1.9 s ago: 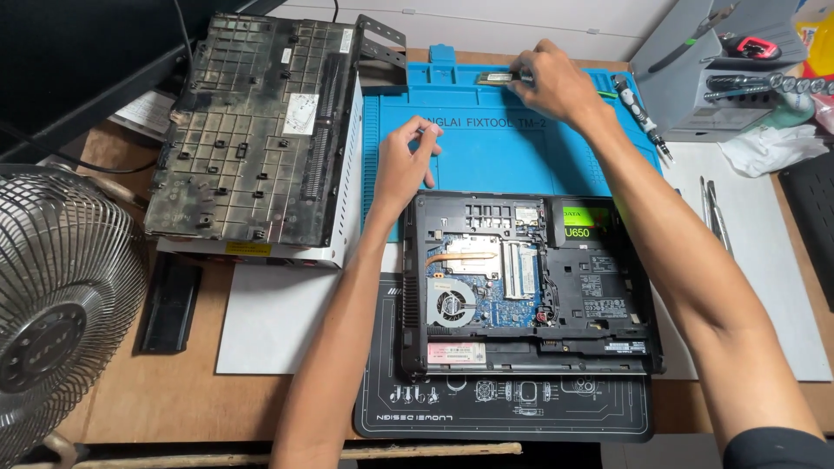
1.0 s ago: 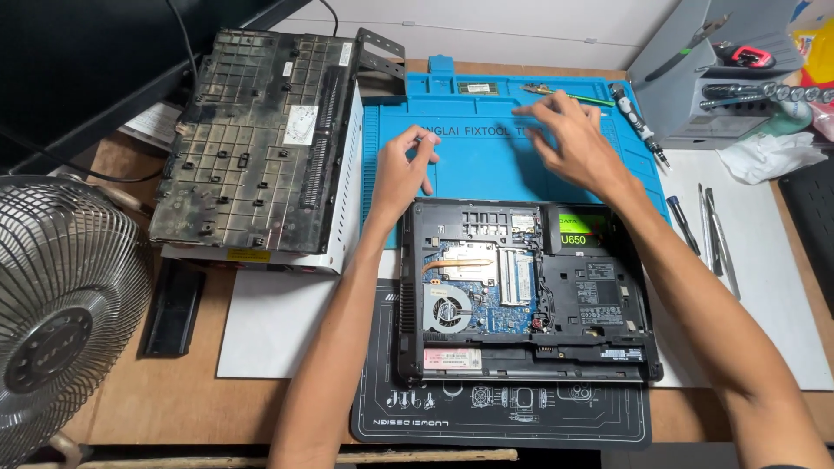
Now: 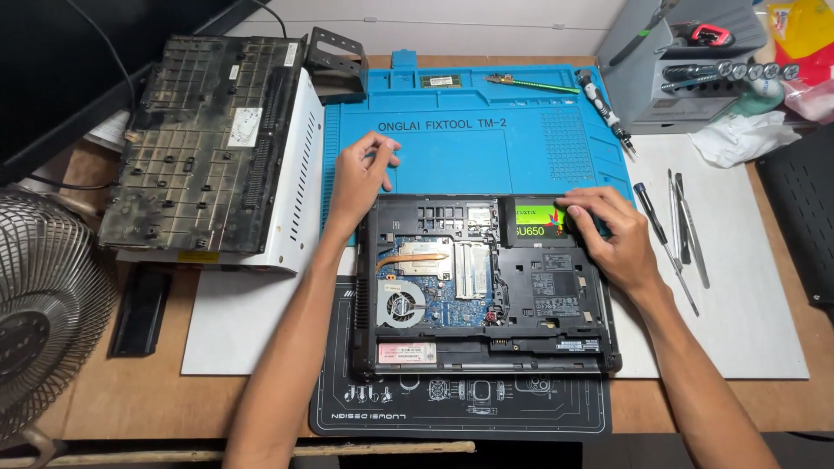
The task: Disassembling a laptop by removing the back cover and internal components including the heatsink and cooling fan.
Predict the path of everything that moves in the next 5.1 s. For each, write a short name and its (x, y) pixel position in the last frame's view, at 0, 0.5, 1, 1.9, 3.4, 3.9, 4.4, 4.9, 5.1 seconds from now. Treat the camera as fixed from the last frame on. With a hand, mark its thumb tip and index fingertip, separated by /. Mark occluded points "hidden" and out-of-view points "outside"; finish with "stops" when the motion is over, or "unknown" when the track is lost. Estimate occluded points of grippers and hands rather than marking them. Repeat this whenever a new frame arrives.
black screwdriver with blue cap: (663, 242) (663, 242) (643, 195) (647, 182) (650, 182) (645, 182) (643, 185) stops
right hand: (570, 206)/(559, 203) (572, 206)/(560, 202) (639, 195)/(638, 179) (650, 195)/(654, 181) (656, 198)/(650, 192) (651, 198)/(648, 186) (651, 200)/(646, 189) (649, 204)/(639, 190) (649, 202)/(635, 190)

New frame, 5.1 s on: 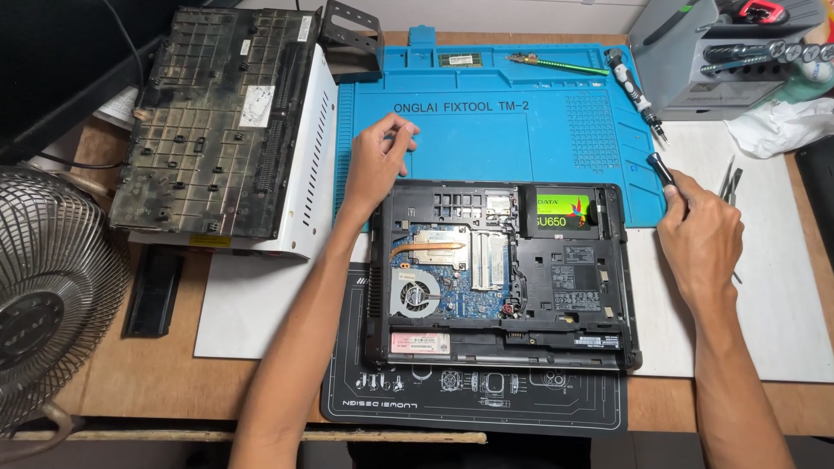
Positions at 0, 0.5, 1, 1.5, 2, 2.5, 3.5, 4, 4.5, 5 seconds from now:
black screwdriver with blue cap: (667, 180) (686, 177) (697, 168) (743, 181) (743, 180) (719, 200) (690, 177) (557, 233) (460, 255) (456, 247)
silver tweezers: (734, 186) (758, 201) (738, 234) stops
thin black pry tool: (727, 176) (754, 192) (747, 214) stops
right hand: (680, 194)/(665, 181) (682, 182)/(683, 174) (701, 180)/(688, 172) (742, 172)/(722, 165) (762, 163)/(739, 140) (750, 163)/(724, 163) (729, 170)/(736, 156) (598, 209)/(608, 189) (472, 243)/(471, 225) (446, 258)/(476, 228)

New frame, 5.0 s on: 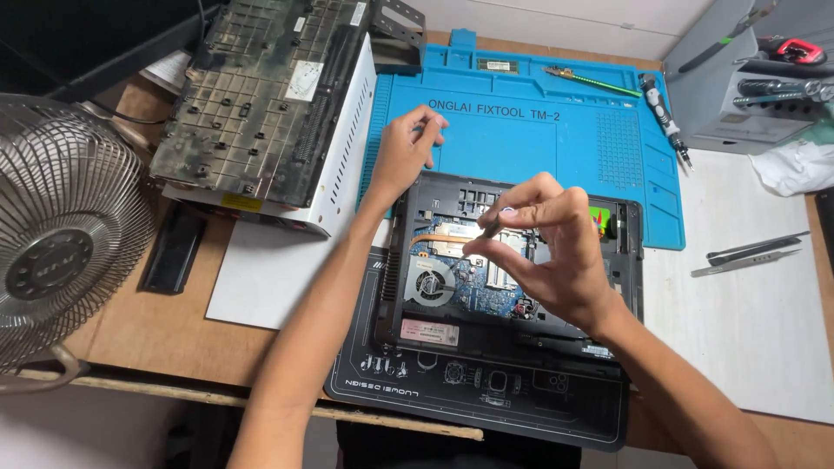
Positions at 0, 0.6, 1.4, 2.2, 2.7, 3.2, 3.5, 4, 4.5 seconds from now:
right hand: (473, 245)/(508, 217) (485, 249)/(505, 224) (496, 239)/(507, 216) (492, 245)/(499, 225) (484, 250)/(499, 224) (483, 249)/(498, 223) (481, 253)/(498, 224) (480, 254)/(491, 223) (491, 247)/(496, 222)

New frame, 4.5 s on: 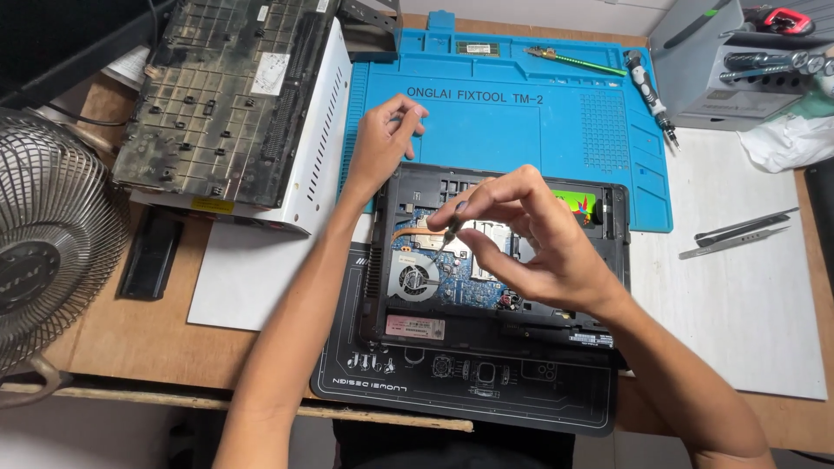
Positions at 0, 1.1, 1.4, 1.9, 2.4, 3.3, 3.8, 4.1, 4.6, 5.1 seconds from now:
black screwdriver with blue cap: (448, 236) (452, 236) (449, 234) (531, 145) (519, 111) (648, 66) (604, 85) (598, 88) (551, 212) (515, 306)
left hand: (420, 107)/(424, 123) (421, 108)/(424, 124) (421, 110)/(425, 124) (423, 113)/(429, 121) (438, 130)/(446, 119) (434, 126)/(431, 132) (433, 126)/(431, 130) (433, 126)/(431, 130) (424, 116)/(426, 124) (427, 98)/(426, 105)
right hand: (465, 241)/(467, 216) (457, 244)/(467, 222) (455, 246)/(463, 212) (546, 145)/(576, 108) (545, 110)/(580, 100) (687, 31)/(758, 18) (625, 59)/(651, 42) (612, 64)/(638, 44) (520, 220)/(477, 201) (438, 368)/(425, 325)

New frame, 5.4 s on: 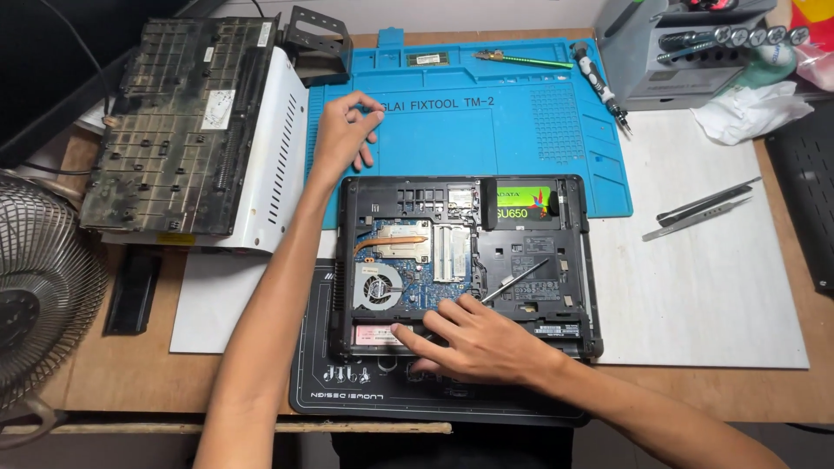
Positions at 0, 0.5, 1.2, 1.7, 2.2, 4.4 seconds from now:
open black laptop: (464, 267) (464, 267) (464, 267) (464, 267) (463, 265) (472, 98)
black screwdriver with blue cap: (485, 300) (481, 304) (485, 304) (483, 304) (480, 315) outside
left hand: (384, 112)/(385, 115) (470, 99)/(468, 99) (528, 85)/(530, 85) (491, 114)/(499, 101) (393, 179)/(403, 179) unknown
right hand: (412, 367)/(398, 327) (414, 365)/(402, 336) (426, 344)/(406, 339) (424, 346)/(419, 341) (422, 358)/(420, 345) outside

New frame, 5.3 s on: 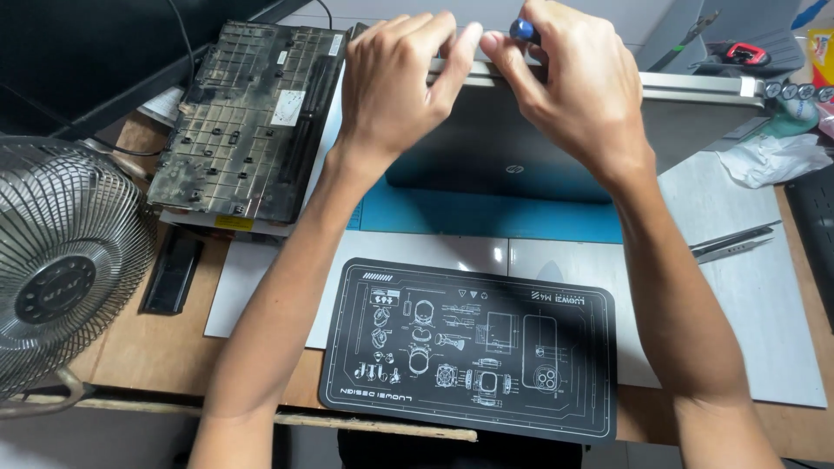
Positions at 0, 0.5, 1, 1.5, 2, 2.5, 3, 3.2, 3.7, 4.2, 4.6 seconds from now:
open black laptop: (541, 124) (536, 239) (520, 260) (507, 249) (501, 241) stops
black screwdriver with blue cap: (524, 31) (619, 242) (613, 308) (572, 307) (563, 300) (564, 300) (570, 261) (561, 242) (529, 240) (494, 260) (458, 332)
left hand: (471, 31)/(434, 66) (471, 272)/(437, 245) (455, 328)/(436, 312) (434, 316)/(428, 318) (440, 313)/(429, 324) (424, 280)/(414, 264) (445, 219)/(442, 219) (434, 226)/(434, 226) (432, 238)/(438, 226) (429, 238)/(438, 227) (437, 254)/(448, 237)
right hand: (491, 39)/(544, 62) (485, 268)/(503, 254) (526, 329)/(514, 315) (507, 332)/(496, 319) (512, 325)/(493, 317) (505, 328)/(493, 317) (533, 258)/(519, 242) (528, 256)/(519, 246) (503, 295)/(502, 277) (510, 296)/(491, 288) (469, 347)/(453, 338)

